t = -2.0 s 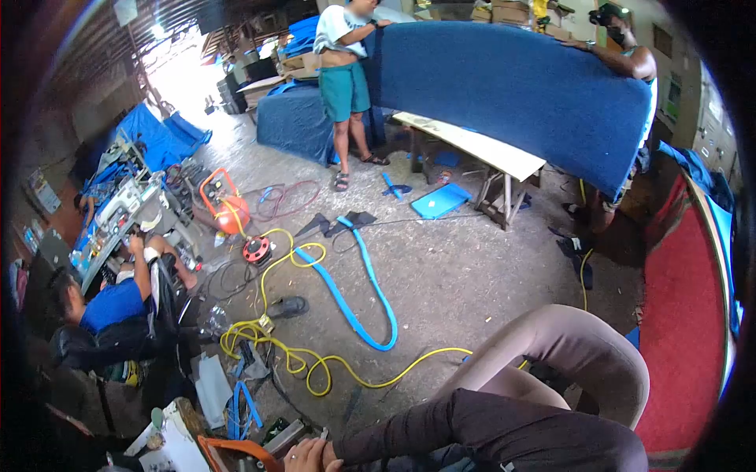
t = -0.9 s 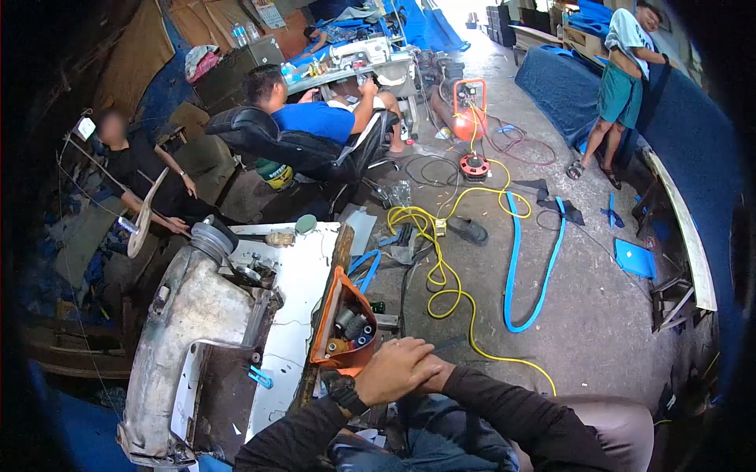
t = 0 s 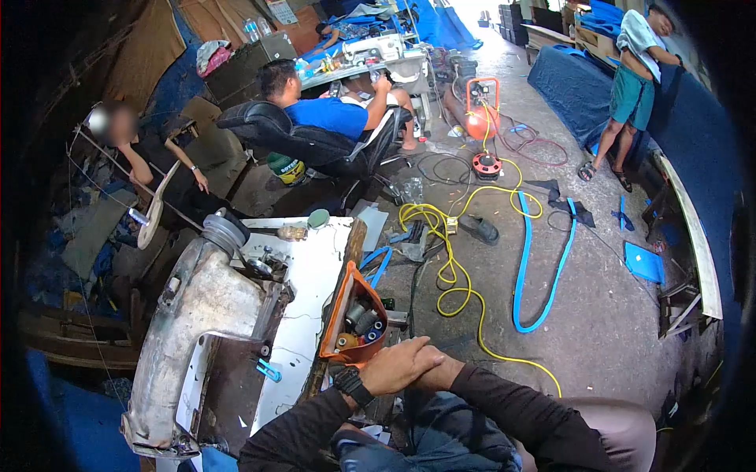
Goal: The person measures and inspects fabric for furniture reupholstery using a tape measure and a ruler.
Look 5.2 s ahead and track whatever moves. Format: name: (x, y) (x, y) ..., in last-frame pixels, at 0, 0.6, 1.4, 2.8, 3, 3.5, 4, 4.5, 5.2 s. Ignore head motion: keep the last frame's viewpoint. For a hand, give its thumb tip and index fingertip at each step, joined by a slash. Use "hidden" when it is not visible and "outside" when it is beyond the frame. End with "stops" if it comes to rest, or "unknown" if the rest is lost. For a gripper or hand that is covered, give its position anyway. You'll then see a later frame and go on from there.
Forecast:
left hand: (437, 358)/(426, 337) (447, 375)/(449, 350) (417, 341)/(423, 318) (437, 212)/(447, 225) (460, 213)/(457, 227) (518, 147)/(511, 155) (600, 139)/(595, 143) (607, 160)/(604, 164) (705, 291)/(702, 295)
right hand: (404, 377)/(396, 369) (413, 378)/(403, 365) (473, 373)/(477, 371) (552, 422)/(549, 428) (582, 388)/(578, 396) (600, 281)/(599, 287) (611, 190)/(612, 203) (635, 214)/(626, 229) (678, 378)/(668, 379)

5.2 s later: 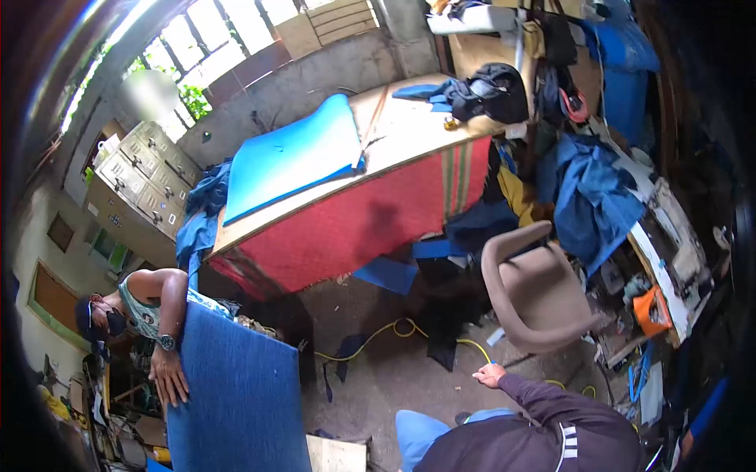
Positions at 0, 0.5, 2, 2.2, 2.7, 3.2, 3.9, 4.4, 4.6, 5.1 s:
yellow and black tape measure: (451, 123) (451, 123) (425, 183) (406, 225) (437, 302) (485, 403) outside hidden hidden hidden
left hand: (406, 456)/(407, 455) (348, 325)/(348, 325) (403, 163)/(400, 151) (405, 171)/(410, 160) (424, 307)/(451, 313) (480, 411)/(484, 403) outside unknown
right hand: (475, 378)/(478, 378) (458, 333)/(463, 336) (421, 175)/(428, 180) (408, 216)/(406, 220) (442, 315)/(435, 295) (479, 411)/(479, 406) outside unknown

